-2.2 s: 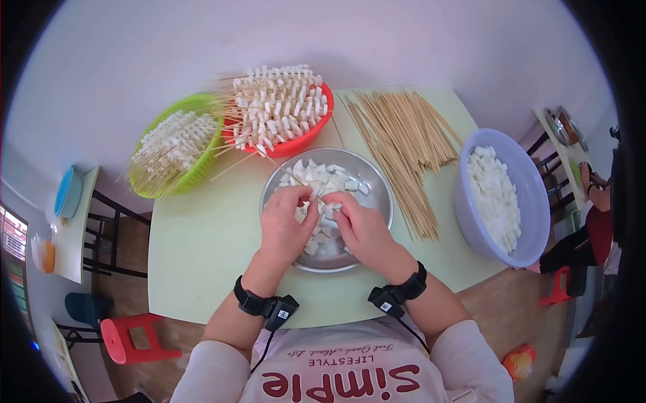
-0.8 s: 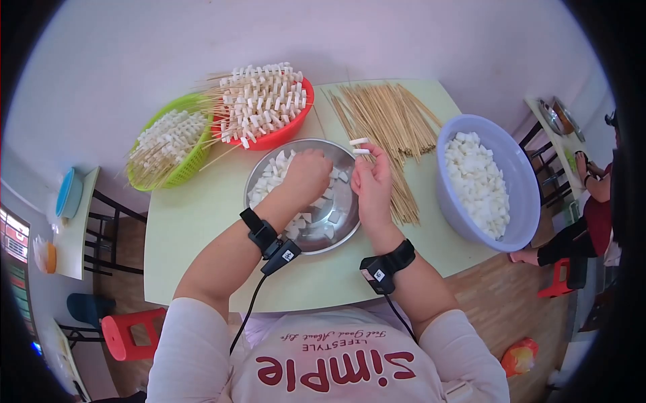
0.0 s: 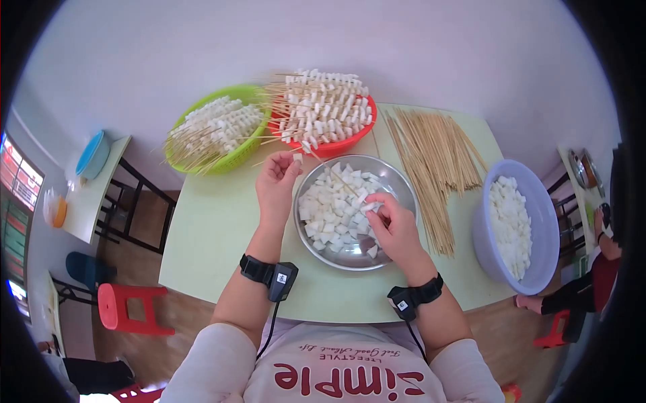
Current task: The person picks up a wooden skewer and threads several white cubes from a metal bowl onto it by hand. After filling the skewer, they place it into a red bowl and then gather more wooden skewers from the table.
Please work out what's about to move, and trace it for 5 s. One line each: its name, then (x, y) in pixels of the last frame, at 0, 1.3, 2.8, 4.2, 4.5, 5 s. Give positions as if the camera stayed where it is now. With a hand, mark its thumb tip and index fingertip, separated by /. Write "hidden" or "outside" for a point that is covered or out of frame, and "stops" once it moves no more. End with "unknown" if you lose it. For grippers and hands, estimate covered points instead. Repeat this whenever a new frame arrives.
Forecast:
wooden skewer: (340, 181) (330, 188) (388, 171) (325, 187) stops
white cube: (370, 207) (369, 214) (398, 190) (365, 216) stops
white cube: (362, 197) (361, 205) (393, 179) (355, 208) stops
white cube: (298, 158) (292, 158) (388, 173) (348, 203) stops
left hand: (297, 163)/(296, 156) (289, 166)/(288, 158) (362, 224)/(366, 212) (280, 157)/(278, 152) (282, 159)/(280, 155) (286, 161)/(283, 156)
right hand: (370, 216)/(370, 202) (369, 222)/(366, 211) (392, 196)/(395, 186) (365, 222)/(361, 211) stops

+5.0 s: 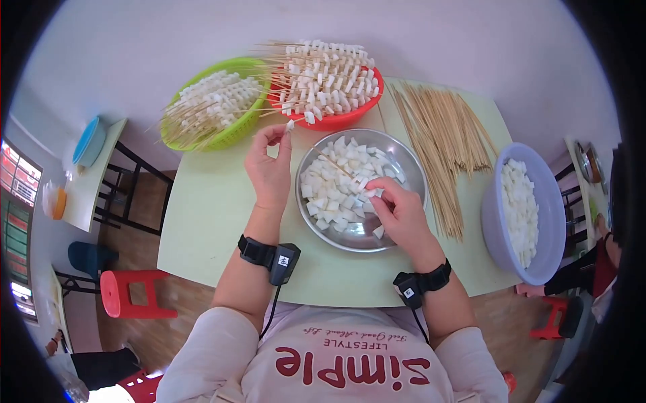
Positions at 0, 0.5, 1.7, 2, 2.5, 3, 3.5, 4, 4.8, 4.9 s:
wooden skewer: (334, 164) (349, 159) (355, 159) (414, 136) (396, 138) (330, 158) (325, 162) (330, 159) (347, 158) (345, 157)
white cube: (373, 193) (380, 186) (380, 184) (417, 160) (404, 166) (373, 192) (370, 195) (374, 194) (379, 189) (376, 189)
white cube: (363, 184) hidden hidden (414, 149) (400, 154) (365, 182) (361, 186) (367, 184) stops
white cube: (357, 179) hidden hidden (414, 139) (398, 146) (357, 176) (353, 181) (358, 179) hidden hidden
white cube: (290, 125) (348, 157) (358, 161) (414, 132) (395, 137) (350, 171) (346, 175) (351, 173) hidden hidden
white cube: hidden hidden hidden hidden (370, 170) (286, 127) (279, 126) (290, 125) (345, 154) (345, 154)
left hand: (286, 135)/(284, 129) (344, 164)/(342, 157) (351, 168)/(348, 162) (376, 203)/(381, 191) (370, 182)/(373, 171) (285, 130)/(283, 125) (278, 130)/(274, 127) (287, 135)/(283, 130) (341, 165)/(337, 157) (341, 164)/(336, 158)
right hand: (375, 201)/(371, 188) (378, 195)/(375, 182) (377, 192)/(376, 180) (415, 165)/(414, 156) (400, 171)/(401, 162) (373, 200)/(370, 189) (370, 202)/(367, 190) (374, 200)/(370, 188) (375, 197)/(374, 187) (379, 190)/(378, 181)

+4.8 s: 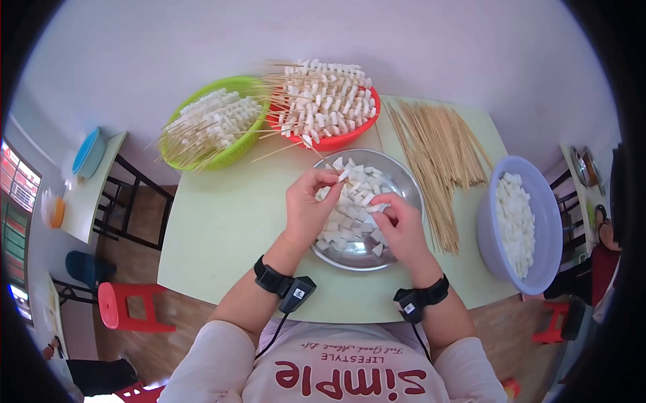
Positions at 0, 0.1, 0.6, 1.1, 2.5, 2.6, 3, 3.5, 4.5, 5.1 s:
wooden skewer: (345, 179) (343, 178) (347, 179) (348, 176) (386, 156) (377, 159) (335, 179) (331, 182) (336, 182) (345, 178)
white cube: (376, 209) (373, 209) (378, 208) (378, 205) (401, 189) (395, 192) (373, 211) (370, 213) (375, 211) (378, 207)
white cube: (367, 199) (366, 200) (369, 200) (369, 196) (395, 177) (390, 180) (364, 201) (361, 204) (366, 202) (369, 199)
white cube: hidden hidden hidden hidden (391, 168) (386, 172) (357, 196) (354, 198) hidden hidden
white cube: hidden hidden hidden hidden (387, 160) (381, 163) (350, 190) (347, 193) (352, 192) hidden
white cube: (343, 175) (343, 175) (347, 179) (352, 177) (384, 152) (376, 156) (344, 184) (341, 187) (345, 186) hidden
white cube: hidden hidden hidden hidden hidden (357, 188) (289, 147) (285, 145) (297, 150) (340, 172)
left hand: (339, 186)/(335, 178) (339, 186)/(334, 179) (341, 188)/(339, 184) (343, 189)/(341, 180) (375, 229)/(376, 220) (360, 203)/(359, 196) (287, 152)/(285, 143) (283, 150)/(281, 144) (293, 158)/(290, 150) (336, 179)/(332, 171)
right hand: (372, 217)/(371, 207) (376, 210)/(375, 202) (373, 215)/(369, 208) (372, 216)/(369, 205) (397, 196)/(398, 185) (392, 199)/(394, 189) (373, 217)/(370, 206) stops

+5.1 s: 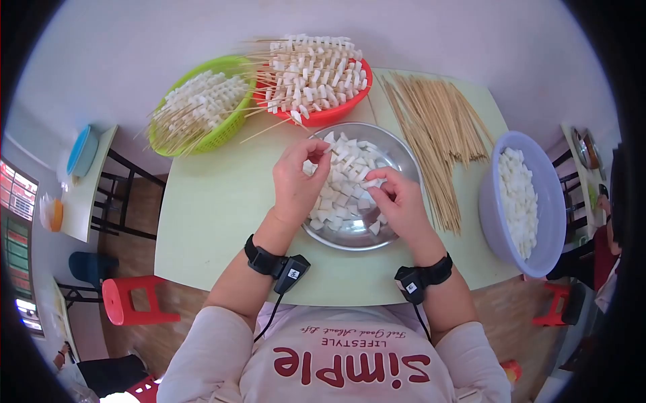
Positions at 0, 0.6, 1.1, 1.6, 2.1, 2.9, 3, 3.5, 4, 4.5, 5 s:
wooden skewer: (336, 153) (337, 152) (337, 152) (386, 121) (385, 121) (323, 156) (322, 155) (324, 155) (334, 148) (335, 148) (337, 154)
white cube: (372, 183) (373, 182) (372, 185) (402, 158) (400, 158) (368, 187) (368, 187) (369, 188) (372, 183) stops
white cube: (363, 174) (364, 173) (362, 176) (398, 147) (395, 147) (359, 178) (359, 178) (359, 179) (364, 173) stops
white cube: hidden hidden hidden (394, 139) (391, 138) (352, 173) (352, 173) (352, 173) hidden hidden hidden
white cube: hidden hidden hidden (390, 130) (389, 130) (344, 168) (344, 168) (345, 167) (346, 166) stops
white cube: hidden hidden hidden (387, 121) (385, 121) (336, 162) (336, 162) (337, 162) (339, 160) stops
white cube: (330, 147) (332, 146) (335, 146) (381, 110) (381, 109) (324, 157) (325, 156) (326, 156) (328, 153) (330, 151) (332, 149)
white cube: hidden hidden hidden hidden hidden (271, 122) (272, 122) (277, 124) (327, 140) stops
left hand: (326, 155)/(322, 146) (328, 155)/(324, 147) (329, 156)/(326, 148) (360, 184)/(363, 171) (381, 219)/(389, 209) (269, 128)/(266, 123) (269, 128)/(266, 124) (274, 132)/(271, 126) (322, 153)/(318, 144) (317, 147)/(312, 139) (319, 150)/(311, 146)
right hand: (371, 193)/(368, 181) (371, 192)/(367, 181) (368, 194)/(364, 188) (398, 166)/(399, 157) (396, 166)/(398, 155) (371, 193)/(367, 182) (371, 193)/(366, 182) (373, 193)/(366, 182) (375, 190)/(370, 178) (374, 189)/(371, 178) (373, 191)/(367, 182)

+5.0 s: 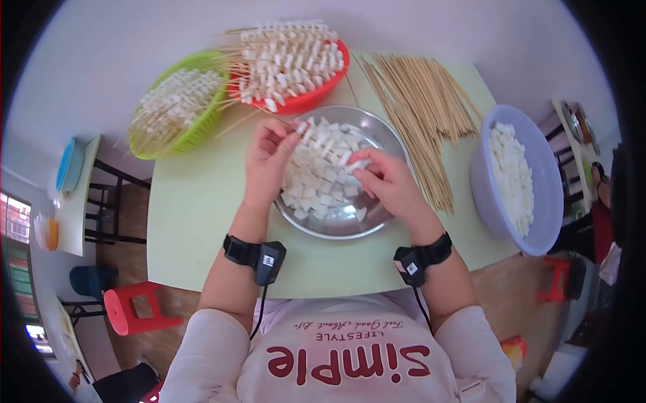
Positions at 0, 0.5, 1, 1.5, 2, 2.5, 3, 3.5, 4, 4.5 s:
wooden skewer: (315, 139) (366, 97) (364, 98) (377, 95) (326, 122) (300, 144) (300, 144) (306, 137) (310, 134) (336, 112)
white cube: (356, 165) (384, 137) (382, 138) (389, 134) (359, 158) (348, 173) (349, 173) (353, 169) (353, 168) (368, 151)
white cube: (345, 158) (378, 126) (377, 127) (385, 123) (351, 147) (337, 165) (337, 165) (343, 159) (343, 158) (360, 140)
white cube: hidden (375, 117) (373, 118) (383, 113) (344, 139) (328, 160) (329, 160) (337, 151) (346, 141) (354, 132)
white cube: (328, 148) (372, 108) (370, 109) (381, 104) (338, 131) (321, 155) (321, 155) (328, 149) (329, 147) (348, 125)
white cube: (320, 142) (367, 98) (365, 100) (377, 95) (330, 125) (312, 150) (313, 150) (319, 144) (320, 141) (341, 118)
white cube: (310, 134) (362, 87) (361, 89) (373, 82) (320, 116) (300, 144) (301, 144) (308, 137) (310, 134) (332, 109)
white cube: (302, 128) (359, 78) (358, 81) (370, 74) (312, 109) (292, 139) (293, 139) (300, 132) (302, 129) (326, 102)
white cube: hidden hidden hidden hidden (284, 116) (248, 113) (251, 114) (282, 120) (294, 123) (321, 95)
left hand: (296, 136)/(286, 133) (354, 218)/(364, 206) (348, 222)/(356, 213) (374, 192)/(382, 181) (286, 125)/(284, 115) (247, 119)/(243, 111) (249, 122)/(246, 115) (281, 130)/(277, 119) (290, 134)/(285, 124) (310, 152)/(308, 142)
right hand: (356, 174)/(349, 166) (378, 144)/(378, 133) (378, 146)/(376, 135) (384, 142)/(383, 132) (360, 165)/(359, 154) (350, 180)/(345, 168) (351, 181)/(346, 168) (355, 176)/(351, 165) (354, 173)/(351, 162) (365, 159)/(362, 150)

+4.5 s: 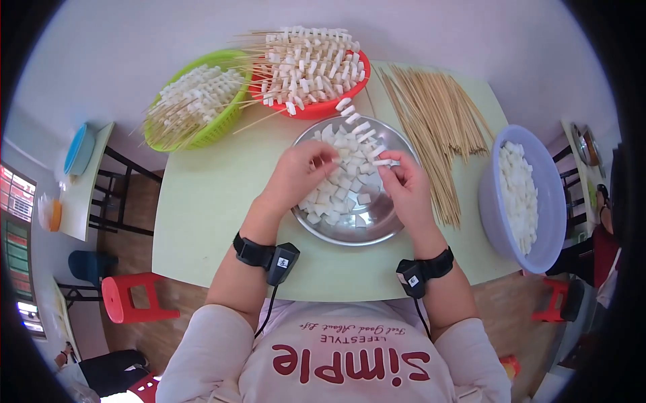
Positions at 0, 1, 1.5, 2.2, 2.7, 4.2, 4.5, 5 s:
wooden skewer: (355, 122) (321, 144) (318, 149) (322, 148) (324, 145) (325, 142) (324, 143) (376, 104)
white cube: (384, 162) (367, 179) (365, 181) (367, 181) (368, 180) (369, 177) (368, 177) (397, 154)
white cube: (376, 151) (358, 170) (354, 173) (358, 172) (359, 171) (360, 167) (359, 168) (391, 142)
white cube: (371, 142) (350, 163) (346, 167) (350, 166) hidden (352, 162) (351, 162) (388, 134)
white cube: (366, 135) (342, 158) (339, 161) (342, 161) (344, 160) (344, 156) (343, 157) (386, 126)
white cube: (360, 128) (334, 151) (331, 156) (334, 155) (336, 154) (337, 150) (337, 151) (380, 116)
white cube: (352, 119) (324, 144) (320, 150) (323, 149) (325, 146) (327, 143) (327, 143) (376, 104)
white cube: (347, 111) (317, 138) (312, 144) (317, 143) (318, 140) (319, 138) (319, 138) (372, 96)
white cube: (342, 104) (310, 133) (305, 139) (310, 139) (313, 136) (313, 133) (312, 132) (367, 88)
white cube: hidden (271, 116) (266, 115) (280, 119) (299, 125) (303, 128) (302, 126) (362, 78)
left hand: (328, 158)/(326, 148) (270, 121)/(267, 115) (265, 121)/(262, 117) (277, 128)/(272, 121) (300, 134)/(293, 127) (303, 136)/(286, 136) (300, 133)/(285, 133) (346, 168)/(345, 160)
right hand: (380, 169)/(378, 161) (369, 185)/(365, 174) (367, 190)/(363, 177) (368, 187)/(364, 176) (368, 186)/(363, 179) (372, 182)/(367, 171) (370, 183)/(366, 172) (392, 160)/(391, 149)

